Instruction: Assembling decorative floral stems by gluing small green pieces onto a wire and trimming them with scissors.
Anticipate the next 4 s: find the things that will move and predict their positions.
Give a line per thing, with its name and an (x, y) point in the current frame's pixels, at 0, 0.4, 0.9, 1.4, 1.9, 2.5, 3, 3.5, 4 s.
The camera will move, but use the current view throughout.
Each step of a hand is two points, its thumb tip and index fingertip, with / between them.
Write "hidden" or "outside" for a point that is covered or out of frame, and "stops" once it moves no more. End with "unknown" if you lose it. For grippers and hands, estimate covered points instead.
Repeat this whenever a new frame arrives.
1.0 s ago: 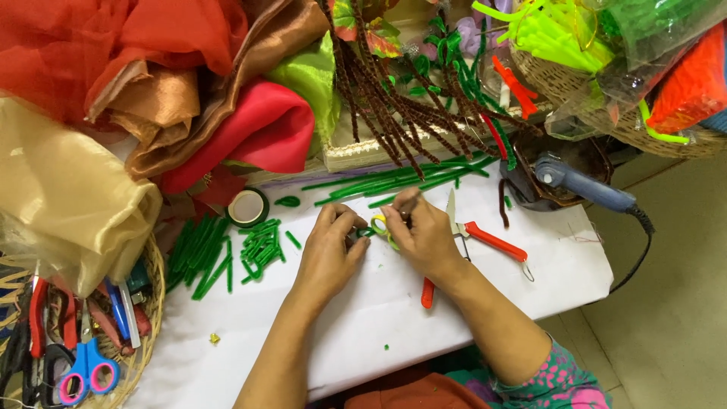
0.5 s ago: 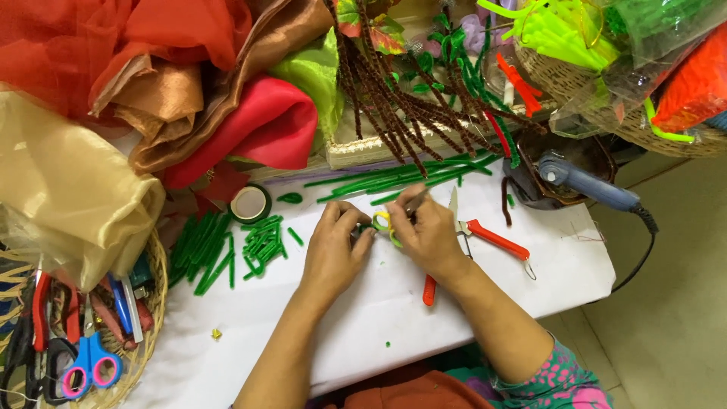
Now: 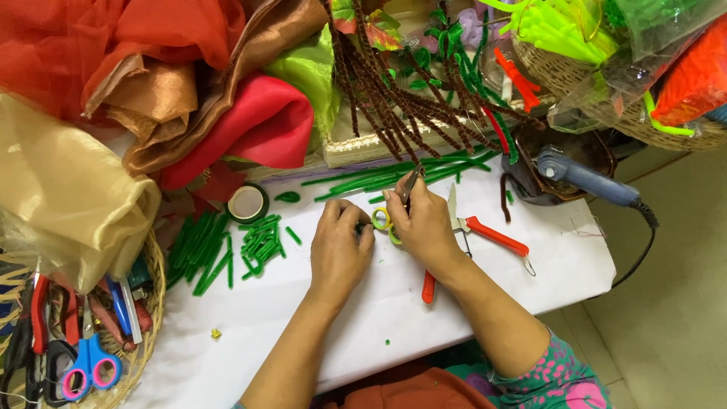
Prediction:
small yellow-handled scissors: (396, 211) (402, 210) (436, 189) (430, 201) (412, 217) (412, 223) (427, 204) (439, 202) (439, 202)
left hand: (367, 229)/(366, 226) (366, 230)/(366, 229) (367, 238)/(368, 222) (373, 241)/(374, 232) (358, 221)/(365, 203) (362, 226)/(372, 220) (288, 237)/(303, 218) (288, 238)/(288, 236) (337, 226)/(339, 218)
right hand: (388, 193)/(399, 194) (397, 191)/(405, 193) (431, 171)/(433, 178) (424, 205)/(427, 197) (406, 214)/(411, 200) (398, 231)/(406, 222) (411, 201)/(419, 199) (375, 250)/(383, 237) (366, 227)/(372, 225)

